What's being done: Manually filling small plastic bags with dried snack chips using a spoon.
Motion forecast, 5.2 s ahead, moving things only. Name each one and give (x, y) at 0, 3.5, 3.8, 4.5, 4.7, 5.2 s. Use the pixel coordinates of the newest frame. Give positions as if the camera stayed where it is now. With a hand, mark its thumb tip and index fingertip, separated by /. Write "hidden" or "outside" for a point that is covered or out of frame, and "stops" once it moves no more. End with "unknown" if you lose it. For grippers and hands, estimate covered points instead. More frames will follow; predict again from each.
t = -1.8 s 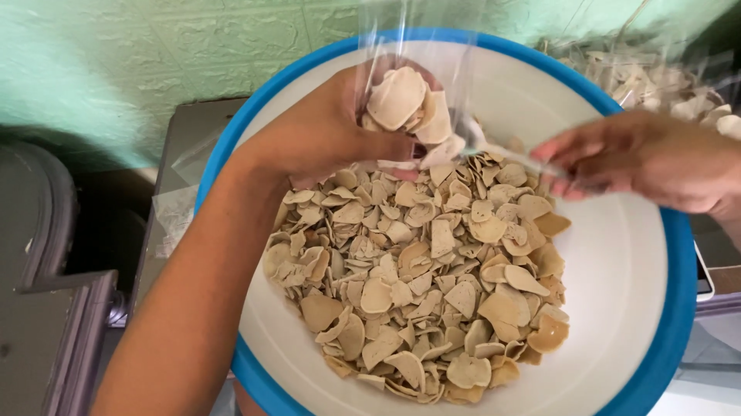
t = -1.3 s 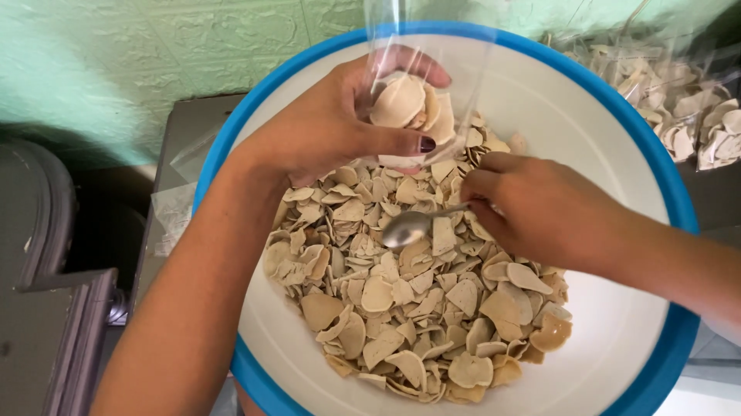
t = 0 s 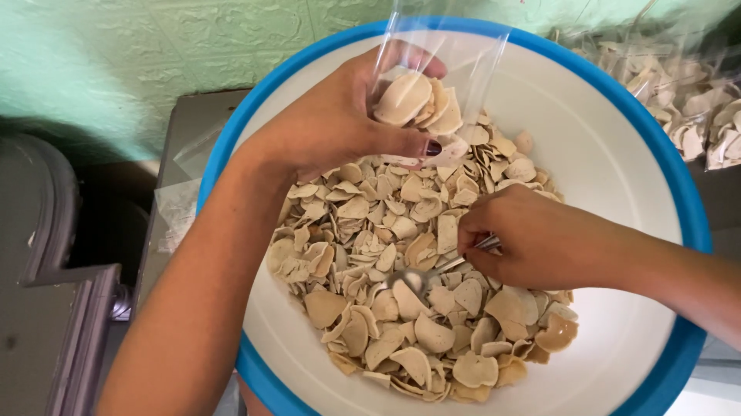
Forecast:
metal spoon: (442, 268) hidden (601, 166) (572, 250) (553, 265) (520, 242)
clear plastic bag of chips: (426, 95) (449, 109) stops
left hand: (431, 154)/(441, 80) (432, 174)/(450, 112) (433, 170)/(449, 113) (435, 174)/(449, 115) stops

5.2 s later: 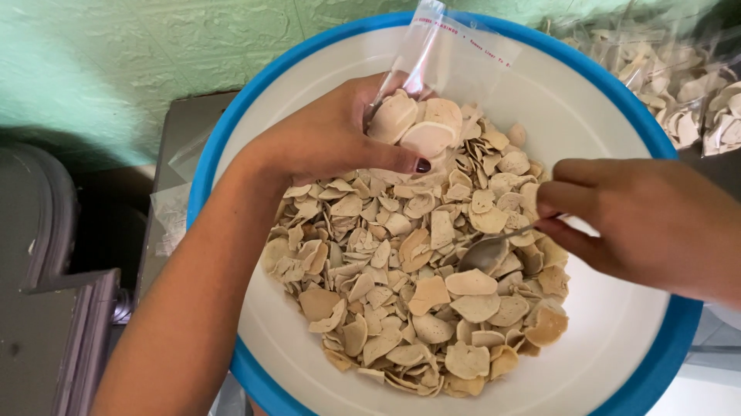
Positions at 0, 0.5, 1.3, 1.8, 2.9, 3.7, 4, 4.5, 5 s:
metal spoon: (512, 236) (532, 255) (528, 282) (549, 267) outside outside outside (704, 65) (736, 97)
clear plastic bag of chips: (433, 104) (432, 105) (432, 108) (432, 107) (436, 95) (437, 77) (479, 56) outside (664, 155)
left hand: (421, 170)/(431, 115) (420, 169)/(430, 112) (418, 170)/(430, 115) (416, 175)/(431, 119) (425, 174)/(441, 102) (440, 149)/(439, 69) (434, 163)/(444, 84) (423, 137)/(433, 97) (404, 137)/(414, 103)
right hand: (546, 225)/(551, 220) (556, 242)/(571, 248) (542, 267)/(556, 272) (573, 254)/(581, 256) (600, 52)/(592, 46) (497, 71)/(497, 72) (553, 25)/(561, 28) outside (709, 152)/(697, 156)

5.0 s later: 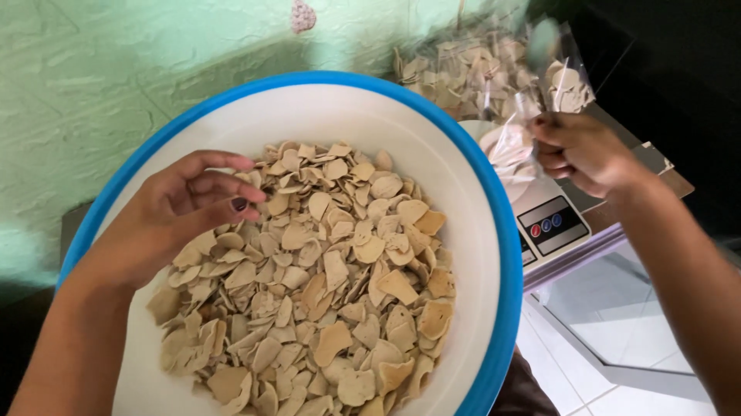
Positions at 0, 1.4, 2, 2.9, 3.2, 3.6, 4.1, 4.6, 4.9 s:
metal spoon: (542, 81) (576, 81) (526, 85) (243, 87) (307, 78) (335, 187) (269, 286) (309, 311) (319, 309)
clear plastic bag of chips: (509, 141) (500, 160) (504, 154) (197, 161) (191, 166) (191, 166) (198, 172) (189, 174) (192, 173)
left hand: (240, 206)/(250, 169) (236, 205)/(249, 171) (237, 206)/(249, 169) (230, 234)/(230, 147) (208, 214)/(207, 139) (202, 200)/(204, 132) (216, 200)/(212, 145) (210, 201)/(208, 152) (206, 202)/(200, 140)
right hand: (541, 129)/(534, 135) (549, 120)/(548, 121) (517, 131)/(507, 130) (239, 120)/(231, 129) (314, 67)/(310, 95) (358, 188)/(355, 185) (315, 266)/(302, 265) (322, 292)/(324, 301) (327, 301)/(326, 306)

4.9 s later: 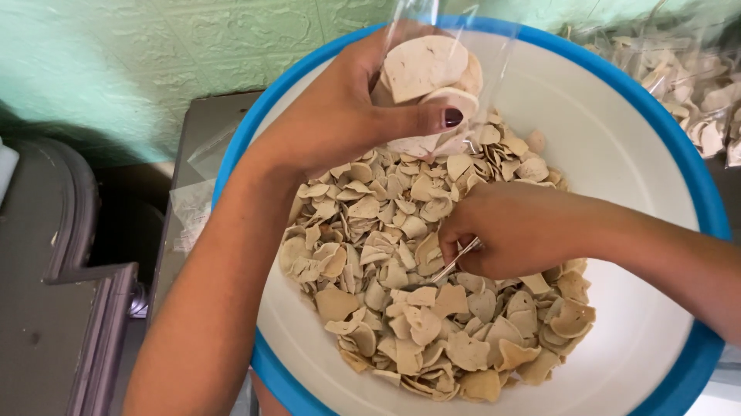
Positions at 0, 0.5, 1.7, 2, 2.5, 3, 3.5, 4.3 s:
metal spoon: (449, 266) (491, 245) (551, 24) (571, 21) (686, 18) (709, 80) (721, 113) outside
clear plastic bag of chips: (438, 81) (440, 86) (459, 97) (457, 104) (528, 83) outside (661, 184) (654, 186)
left hand: (450, 115)/(448, 49) (442, 146)/(449, 77) (460, 157)/(472, 93) (452, 173)/(472, 102) (456, 165)/(465, 94) (430, 149)/(449, 107) (421, 151)/(431, 120) (413, 151)/(428, 119)
right hand: (464, 260)/(454, 265) (513, 224)/(516, 235) (508, 131)/(488, 79) (501, 77)/(513, 82) (610, 31)/(605, 39) outside (705, 143)/(680, 162) outside/(714, 143)

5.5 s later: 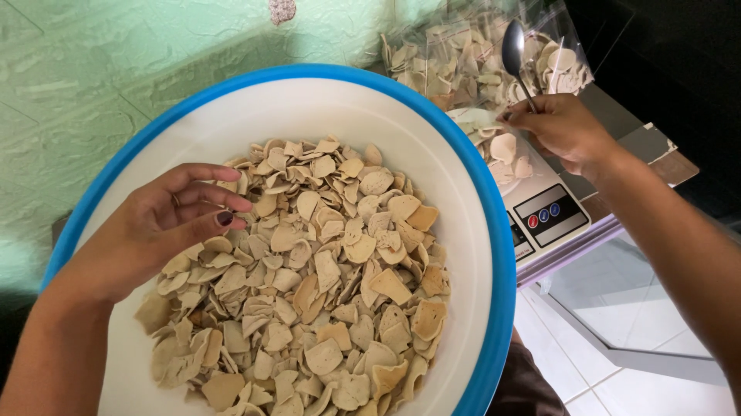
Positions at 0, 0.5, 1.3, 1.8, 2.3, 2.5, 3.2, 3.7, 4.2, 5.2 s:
metal spoon: (521, 81) (645, 28) (567, 32) (565, 5) (420, 29) (574, 21) (586, 82) (570, 80) (570, 74) (413, 71)
clear plastic bag of chips: (496, 148) (537, 75) (530, 87) (538, 96) (531, 112) (528, 120) (539, 103) (521, 93) (515, 104) (515, 104)
left hand: (221, 217)/(238, 178) (223, 217)/(238, 180) (222, 220)/(240, 183) (223, 217)/(235, 180) (215, 214)/(226, 176) (211, 215)/(223, 176) (217, 209)/(226, 176) (215, 212)/(227, 176) (216, 212)/(224, 177) (55, 378)/(47, 383)
right hand: (506, 119)/(505, 121) (583, 60)/(581, 61) (556, 62)/(549, 67) (554, 25)/(567, 42) (456, 57)/(442, 63) (557, 68)/(569, 80) (565, 128)/(571, 111) (552, 125)/(571, 85) (562, 104)/(565, 104) (419, 90)/(437, 96)

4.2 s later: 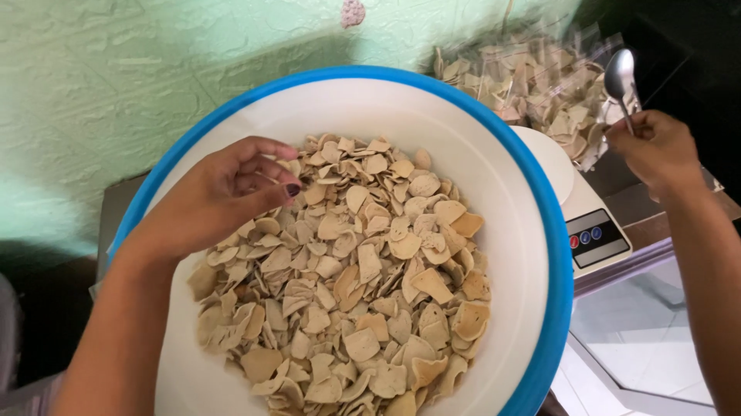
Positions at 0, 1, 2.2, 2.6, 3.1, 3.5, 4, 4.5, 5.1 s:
metal spoon: (623, 104) (475, 84) (353, 51) (362, 88) (374, 73) (381, 64) (369, 89) (338, 127) (340, 114)
empty clear plastic bag: hidden (140, 352) (292, 132) (316, 159) (317, 146) (320, 147) (320, 171) (338, 189) (332, 166)
left hand: (290, 191)/(297, 161) (103, 333)/(93, 337) (247, 150)/(232, 123) (295, 186)/(283, 164) (294, 190)/(273, 147) (268, 174)/(276, 142) (269, 181)/(269, 145) (304, 195)/(289, 150) (311, 233)/(305, 166)
right hand: (611, 132)/(614, 132) (478, 103)/(495, 111) (365, 81)/(366, 101) (360, 145)/(355, 144) (366, 125)/(365, 130) (369, 114)/(372, 124) (356, 148)/(378, 141) (350, 176)/(344, 158) (359, 174)/(351, 135)

